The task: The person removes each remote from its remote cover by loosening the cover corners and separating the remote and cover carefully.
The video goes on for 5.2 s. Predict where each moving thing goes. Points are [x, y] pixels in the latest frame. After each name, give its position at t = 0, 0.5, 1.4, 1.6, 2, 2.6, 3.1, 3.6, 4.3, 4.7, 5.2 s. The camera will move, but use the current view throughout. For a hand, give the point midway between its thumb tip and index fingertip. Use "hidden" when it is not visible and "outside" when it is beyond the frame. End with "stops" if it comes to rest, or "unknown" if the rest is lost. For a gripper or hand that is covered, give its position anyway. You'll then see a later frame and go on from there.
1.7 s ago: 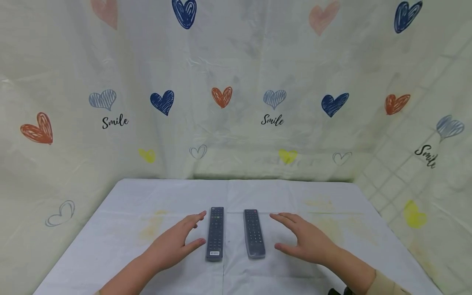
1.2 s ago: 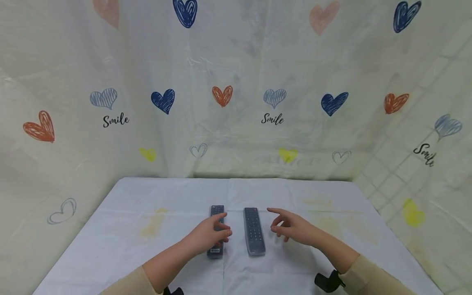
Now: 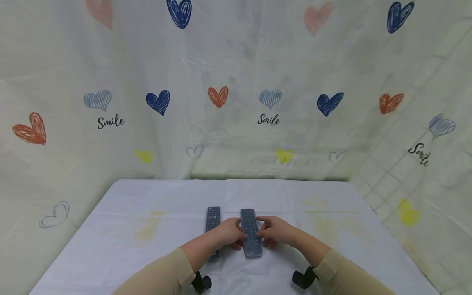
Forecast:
black remote control: [251, 232] [252, 227] [248, 214] [249, 217] [249, 224] [248, 226] [248, 228] [247, 225] [243, 212] [244, 213] [245, 215]
translucent silicone remote cover: [251, 234] [252, 229] [248, 215] [249, 219] [249, 224] [248, 226] [248, 228] [247, 226] [243, 212] [244, 213] [245, 215]
left hand: [250, 230] [252, 223] [246, 210] [246, 213] [247, 218] [246, 200] [249, 204] [246, 207] [232, 200] [234, 203] [236, 206]
right hand: [263, 228] [264, 223] [263, 207] [265, 197] [261, 196] [260, 201] [258, 205] [257, 207] [264, 218] stops

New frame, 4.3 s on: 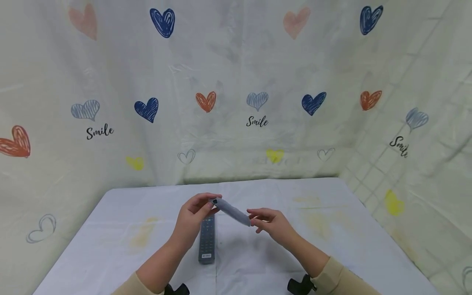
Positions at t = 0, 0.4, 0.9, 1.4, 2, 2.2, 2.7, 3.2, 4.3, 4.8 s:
black remote control: [232, 212] [234, 213] [234, 215] [235, 220] [235, 233] [235, 235] [238, 232] [239, 225] [238, 229] [238, 228]
translucent silicone remote cover: [232, 212] [234, 213] [234, 215] [234, 220] [234, 234] [234, 236] [238, 233] [239, 226] [238, 231] [238, 230]
left hand: [222, 201] [224, 203] [226, 207] [227, 215] [229, 240] [230, 243] [235, 242] [238, 237] [242, 206] [241, 206]
right hand: [255, 218] [255, 217] [254, 218] [258, 215] [255, 216] [254, 218] [257, 205] [254, 201] [247, 207] [245, 207]

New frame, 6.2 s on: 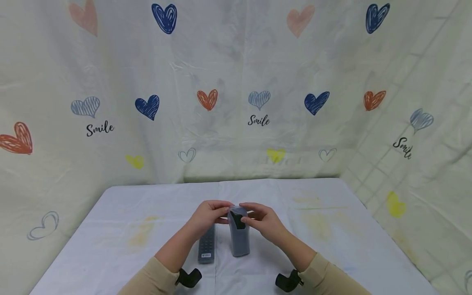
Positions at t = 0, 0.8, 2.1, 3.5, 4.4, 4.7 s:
left hand: [239, 208] [244, 210] [241, 208] [247, 212] stops
right hand: [247, 212] [249, 211] [250, 211] [255, 207] stops

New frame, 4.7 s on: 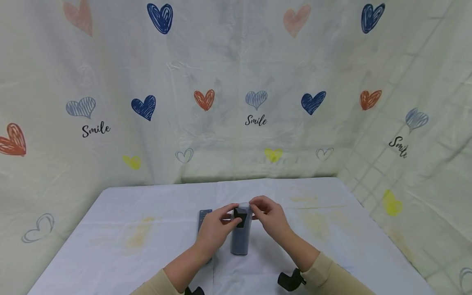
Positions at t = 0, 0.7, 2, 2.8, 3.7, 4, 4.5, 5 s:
right hand: [255, 205] [253, 212] [254, 209] [251, 213] [251, 211] [255, 210] [254, 211] [256, 216]

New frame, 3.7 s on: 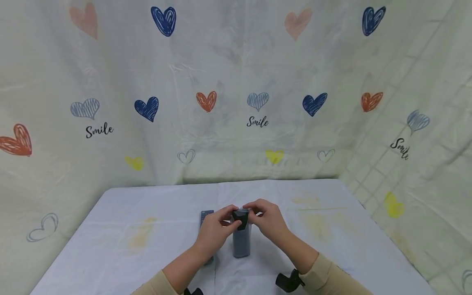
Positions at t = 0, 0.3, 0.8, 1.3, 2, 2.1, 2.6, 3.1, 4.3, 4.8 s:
left hand: [248, 216] [250, 218] [245, 217] [243, 217] [242, 223] [242, 225] [241, 235] [242, 230] [244, 224] [246, 219]
right hand: [253, 212] [257, 211] [256, 212] [258, 216] [257, 222] [258, 223] [256, 229] [257, 227] [258, 223] [258, 218]

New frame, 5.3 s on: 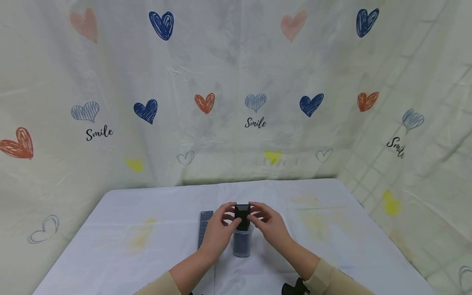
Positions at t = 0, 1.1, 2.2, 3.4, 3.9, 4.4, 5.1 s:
black remote control: [242, 231] [239, 228] [242, 226] [244, 227] [244, 226] [250, 214] [252, 211]
translucent silicone remote cover: [241, 243] [239, 238] [242, 234] [243, 236] [244, 235] [248, 224] [249, 221]
left hand: [245, 211] [251, 210] [247, 212] [246, 208] [245, 207] [243, 220] [246, 221]
right hand: [254, 211] [252, 212] [253, 209] [251, 208] [251, 207] [260, 194] [265, 190]

